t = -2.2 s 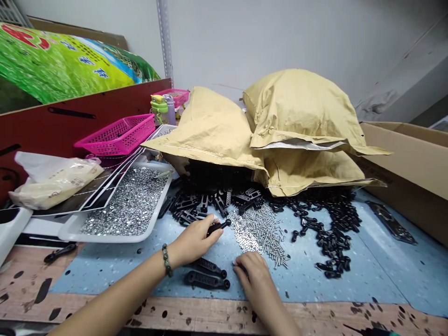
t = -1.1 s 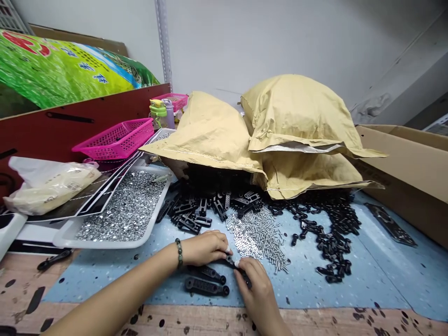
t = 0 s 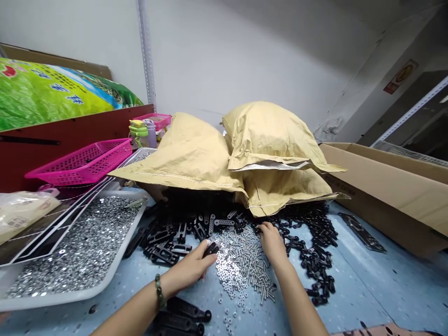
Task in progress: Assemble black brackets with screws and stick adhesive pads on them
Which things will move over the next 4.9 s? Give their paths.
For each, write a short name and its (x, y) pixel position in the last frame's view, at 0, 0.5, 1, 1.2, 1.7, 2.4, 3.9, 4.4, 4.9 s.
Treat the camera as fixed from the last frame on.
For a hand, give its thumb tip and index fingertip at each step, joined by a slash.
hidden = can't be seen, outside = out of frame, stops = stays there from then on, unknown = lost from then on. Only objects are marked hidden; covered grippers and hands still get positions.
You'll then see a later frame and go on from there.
black plastic bracket: (209, 250) (197, 264) (192, 261) (206, 277) (201, 293) (193, 301) stops
black plastic bracket: hidden hidden hidden hidden hidden (204, 241) (194, 251) (207, 284) (195, 290)
left hand: (216, 253)/(216, 255) (210, 268)/(210, 261) (197, 260)/(197, 262) (208, 278)/(211, 276) (205, 288)/(213, 286) (197, 255)/(209, 232) (197, 252)/(199, 253) (206, 278)/(211, 281) (194, 282)/(200, 281)
right hand: (266, 229)/(261, 228) (211, 264)/(207, 258) (220, 296)/(222, 302) (218, 289)/(221, 275) (217, 296)/(212, 296) (218, 240)/(211, 231) (220, 288)/(218, 293) (221, 290)/(215, 290) (245, 256)/(244, 245)

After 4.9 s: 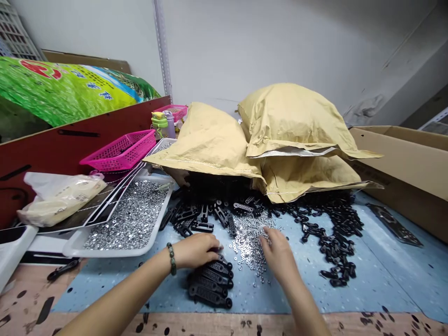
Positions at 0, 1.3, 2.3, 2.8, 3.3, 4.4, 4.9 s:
left hand: (218, 253)/(223, 253) (210, 256)/(212, 259) (267, 241)/(269, 241) (268, 218)/(266, 217) (211, 281)/(215, 286) (210, 287)/(212, 301) (210, 303)/(216, 265)
right hand: (263, 236)/(261, 227) (227, 256)/(224, 261) (272, 235)/(272, 242) (258, 262)/(253, 263) (223, 280)/(218, 288) (224, 302)/(216, 306) unknown

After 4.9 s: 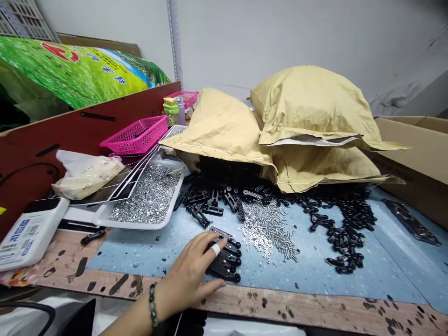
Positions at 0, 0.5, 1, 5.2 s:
left hand: (220, 275)/(226, 242) (227, 277)/(224, 228) (226, 276)/(225, 231) (228, 275)/(228, 236)

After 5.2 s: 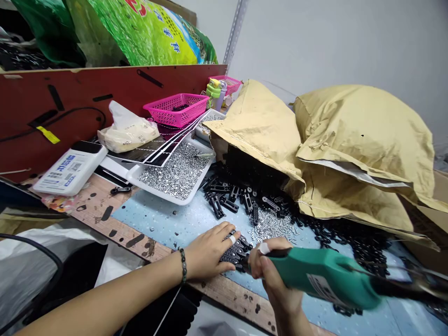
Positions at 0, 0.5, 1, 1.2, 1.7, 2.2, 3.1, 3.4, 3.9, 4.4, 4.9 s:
black plastic bracket: (242, 242) (242, 242) (242, 242) (242, 242) (244, 236) (256, 227) (228, 211) (193, 199) (176, 221) (177, 225) (236, 215)
left hand: (233, 270)/(243, 235) (234, 272)/(242, 235) (239, 257)/(245, 234) (232, 247)/(239, 237) (237, 227)/(243, 233) (253, 229)/(254, 226) (238, 216)/(236, 211) (199, 201)/(202, 195) (178, 224)/(184, 219) (175, 230)/(183, 221) (232, 216)/(239, 216)

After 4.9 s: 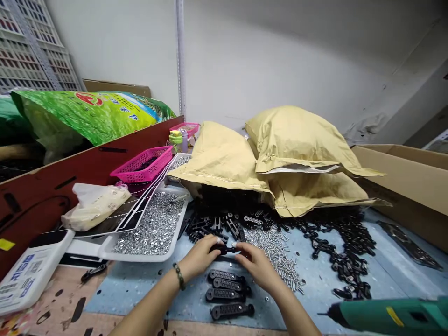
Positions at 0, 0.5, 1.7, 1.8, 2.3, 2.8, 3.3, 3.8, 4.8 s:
green electric screwdriver: (395, 315) (395, 315) (395, 315) (395, 315) (395, 315) (400, 317) (405, 319) (409, 320) (266, 244)
black plastic bracket: (223, 248) (235, 265) (230, 264) (229, 264) (228, 265) (228, 267) (230, 266) (226, 270) (226, 270)
left hand: (220, 250)/(227, 247) (231, 261)/(237, 264) (228, 258)/(232, 262) (228, 259)/(231, 262) (227, 262)/(231, 264) (228, 263)/(231, 265) (229, 260)/(233, 261) (236, 324)/(231, 261) (235, 313)/(232, 264)
right hand: (238, 254)/(233, 248) (247, 271)/(242, 271) (241, 239)/(238, 241) (243, 240)/(239, 239) (236, 262)/(234, 265) (231, 259)/(230, 266) unknown

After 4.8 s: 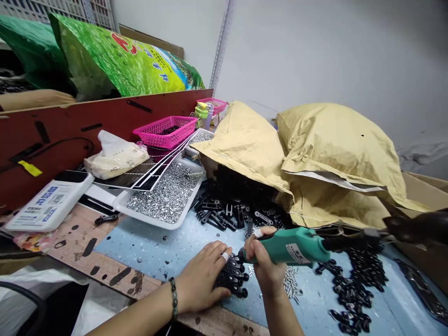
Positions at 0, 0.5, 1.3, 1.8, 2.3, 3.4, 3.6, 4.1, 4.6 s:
green electric screwdriver: (287, 247) hidden hidden outside stops
black plastic bracket: (232, 287) (232, 287) (232, 287) (232, 287) (232, 287) (228, 288) (225, 287) stops
black adhesive pad strip: hidden hidden hidden hidden outside (228, 299) (227, 295) (225, 292) (226, 288)
left hand: (228, 296)/(235, 251) (206, 335)/(212, 276) outside outside outside/(174, 332) (197, 308)/(215, 292) (201, 304)/(221, 295) (205, 299)/(223, 293) (209, 296)/(224, 289)

